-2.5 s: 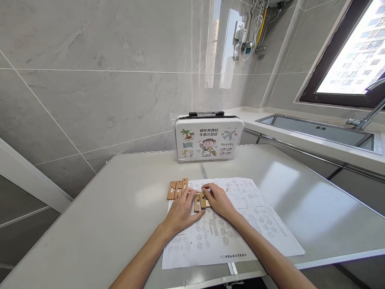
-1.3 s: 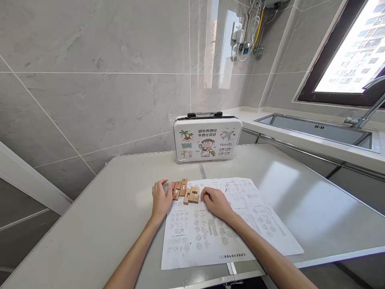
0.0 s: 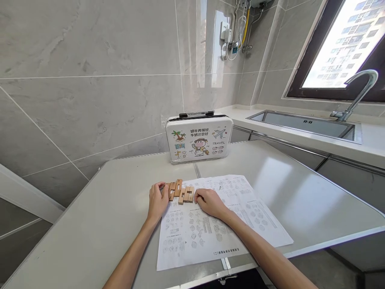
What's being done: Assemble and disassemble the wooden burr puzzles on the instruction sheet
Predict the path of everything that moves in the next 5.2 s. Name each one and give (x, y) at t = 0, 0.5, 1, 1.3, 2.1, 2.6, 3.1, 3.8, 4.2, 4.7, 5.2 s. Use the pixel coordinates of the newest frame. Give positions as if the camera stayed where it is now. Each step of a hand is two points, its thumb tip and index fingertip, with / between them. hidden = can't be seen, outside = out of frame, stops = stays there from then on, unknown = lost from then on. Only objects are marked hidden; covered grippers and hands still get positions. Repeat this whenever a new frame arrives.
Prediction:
dark wooden slat with closed slot: (178, 187) (178, 187) (178, 187) (178, 187) (178, 187) (178, 187) (178, 187) (177, 187) (177, 188) (175, 190) (173, 193)
left hand: (167, 186)/(166, 184) (164, 185)/(165, 184) (163, 185)/(164, 184) (162, 186)/(164, 184) (161, 184)/(163, 183) (161, 184)/(163, 183) (162, 185)/(164, 183) (175, 194)/(175, 185) (176, 197)/(178, 189) (177, 198)/(176, 193) (175, 198)/(173, 196)

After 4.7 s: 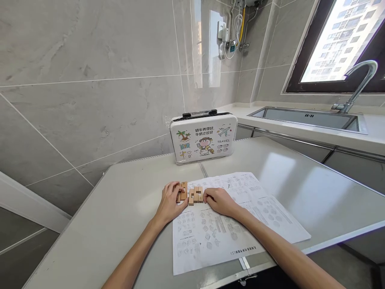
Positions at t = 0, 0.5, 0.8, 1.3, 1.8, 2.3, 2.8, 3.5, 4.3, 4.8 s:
dark wooden slat with closed slot: (184, 190) (182, 194) (182, 196) (175, 221) (184, 230) (198, 222) (201, 222) (201, 223) (213, 215) (216, 216)
dark wooden slat with side notch: (179, 195) (178, 196) (177, 195) (169, 222) (178, 228) (192, 218) (195, 213) (194, 217) (200, 214) (201, 219)
short pale notched wooden block: (191, 197) (191, 197) (191, 197) (189, 196) (177, 190) stops
short pale notched wooden block: (196, 194) (196, 194) (196, 194) (194, 194) (181, 189) stops
short pale notched wooden block: (200, 194) (200, 194) (200, 194) (198, 195) (186, 190) stops
left hand: (186, 198)/(185, 193) (185, 198)/(183, 196) (184, 200)/(182, 190) (178, 226)/(179, 210) (184, 237)/(190, 216) (199, 230)/(201, 208) (197, 217)/(198, 206) (193, 222)/(191, 217) (197, 219)/(194, 223) (196, 212)/(190, 226)
right hand: (211, 198)/(207, 203) (211, 198)/(207, 204) (210, 198)/(206, 203) (199, 205)/(202, 199) (181, 197)/(186, 189) (210, 210)/(212, 214) (213, 219)/(213, 220) (199, 235)/(203, 211) (211, 222)/(218, 209) (214, 229)/(219, 210)

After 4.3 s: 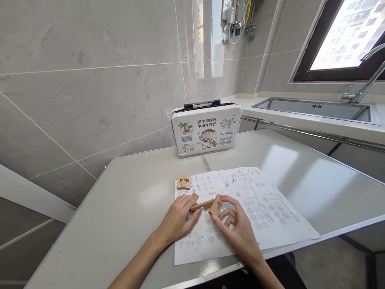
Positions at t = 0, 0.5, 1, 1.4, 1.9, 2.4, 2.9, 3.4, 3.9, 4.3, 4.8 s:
dark wooden slat with closed slot: (215, 206) (219, 207) (217, 209) (217, 209) (216, 209) (211, 214) (209, 216) (210, 217) (199, 201) (184, 184) (181, 184)
dark wooden slat with side notch: (202, 206) (203, 211) (204, 209) (204, 209) (204, 210) (205, 213) (206, 216) (207, 217) (198, 202) (183, 188) (182, 189)
dark wooden slat with side notch: (194, 199) (194, 199) (194, 199) (194, 199) (194, 199) (194, 199) (194, 199) (194, 199) (194, 199) (194, 199) (190, 212)
left hand: (200, 211)/(197, 214) (199, 204)/(193, 218) (197, 203)/(188, 219) (197, 204)/(187, 219) (197, 204)/(187, 220) (199, 207)/(191, 221) (202, 211)/(193, 222) (203, 214)/(193, 224) (192, 202)/(189, 214) (182, 191)/(186, 197) (182, 191)/(186, 195)
right hand: (214, 214)/(221, 201) (218, 221)/(222, 201) (217, 224)/(219, 202) (218, 224)/(218, 202) (217, 226)/(218, 202) (212, 234)/(212, 207) (212, 234)/(211, 203) (211, 236)/(211, 204) (219, 213)/(216, 204) (200, 211)/(189, 205) (191, 216)/(189, 210)

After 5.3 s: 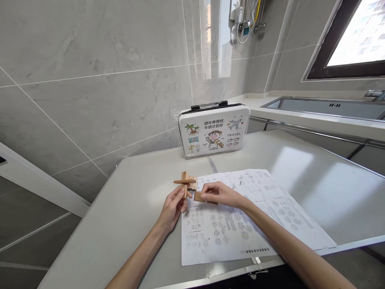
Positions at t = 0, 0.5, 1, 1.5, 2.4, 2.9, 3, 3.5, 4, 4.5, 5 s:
dark wooden slat with closed slot: (185, 181) (189, 184) (196, 185) (199, 185) (199, 189) (199, 186) (199, 186) (201, 186) (229, 161) (257, 166) (262, 167)
dark wooden slat with side notch: (185, 186) (190, 188) (198, 191) (200, 192) (203, 197) (201, 194) (201, 193) (201, 189) (229, 161) (257, 166) (262, 167)
dark wooden slat with side notch: (205, 197) (209, 184) (208, 179) (205, 183) (200, 190) (200, 187) (200, 186) (201, 186) (229, 161) (257, 166) (262, 167)
left hand: (186, 189)/(190, 191) (191, 192)/(195, 192) (197, 194)/(200, 193) (198, 195)/(201, 198) (201, 200)/(205, 206) (201, 200)/(201, 210) (200, 199)/(201, 210) (194, 192)/(195, 207) (192, 192)/(196, 202) (195, 194)/(196, 203) (195, 194)/(196, 204)
right hand: (201, 197)/(206, 201) (212, 182)/(214, 186) (212, 179)/(203, 180) (210, 183)/(199, 182) (204, 193)/(201, 195) (206, 187)/(204, 194) (207, 187)/(205, 194) (206, 191)/(206, 198) (225, 165)/(225, 171) (248, 163)/(248, 169) (254, 165)/(253, 168)

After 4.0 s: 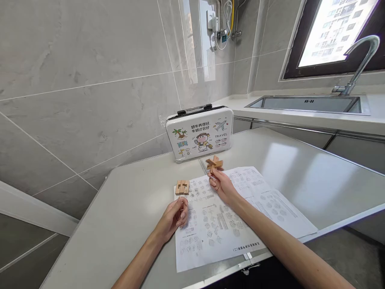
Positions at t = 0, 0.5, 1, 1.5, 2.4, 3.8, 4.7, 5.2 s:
dark wooden slat with closed slot: (214, 164) (242, 166) (248, 166) stops
dark wooden slat with side notch: (214, 164) (242, 166) (248, 166) stops
dark wooden slat with side notch: (214, 164) (242, 166) (248, 166) stops
short pale notched wooden block: (178, 187) (178, 187) (178, 187) (178, 187) (177, 185) (188, 196) (186, 194) (182, 193)
short pale notched wooden block: (182, 187) (182, 187) (182, 187) (182, 187) (181, 183) (193, 194) (194, 197) (194, 197)
short pale notched wooden block: (186, 187) (186, 187) (186, 187) (186, 187) (186, 185) (197, 194) (199, 196) (198, 200)
left hand: (182, 198)/(186, 208) (184, 199)/(186, 209) (185, 200)/(187, 209) (184, 200)/(184, 207) (189, 205)/(188, 188) (192, 208)/(193, 195) (189, 202)/(183, 187) (188, 200)/(179, 185)
right hand: (212, 168)/(214, 173) (236, 163)/(236, 169) (241, 165)/(241, 167) (224, 167)/(225, 169) (205, 180)/(206, 186) (194, 206)/(193, 186) (197, 207)/(192, 189) (198, 208)/(197, 191)

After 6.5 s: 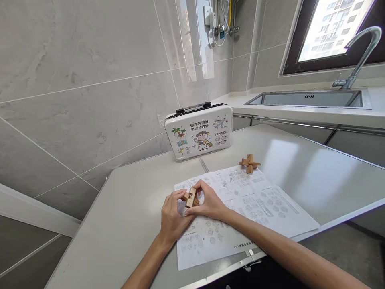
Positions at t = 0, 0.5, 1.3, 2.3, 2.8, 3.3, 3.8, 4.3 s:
short pale notched wooden block: (186, 197) (187, 198) (191, 198) (192, 199) (192, 198) (178, 193) stops
short pale notched wooden block: (191, 197) (191, 198) (186, 195) (187, 195) (187, 194) (180, 190) stops
short pale notched wooden block: (196, 200) (196, 200) hidden hidden hidden (195, 195) (198, 191) (197, 184)
left hand: (193, 207)/(186, 195) (195, 207)/(188, 196) (194, 205)/(186, 188) (195, 208)/(188, 189) (195, 206)/(188, 188) (185, 195)/(178, 185) stops
right hand: (185, 214)/(194, 192) (185, 215)/(193, 193) (192, 191)/(190, 190) (193, 189)/(194, 191) (193, 188)/(193, 189) (190, 204)/(193, 186) (197, 198)/(193, 185) (196, 183)/(194, 188)

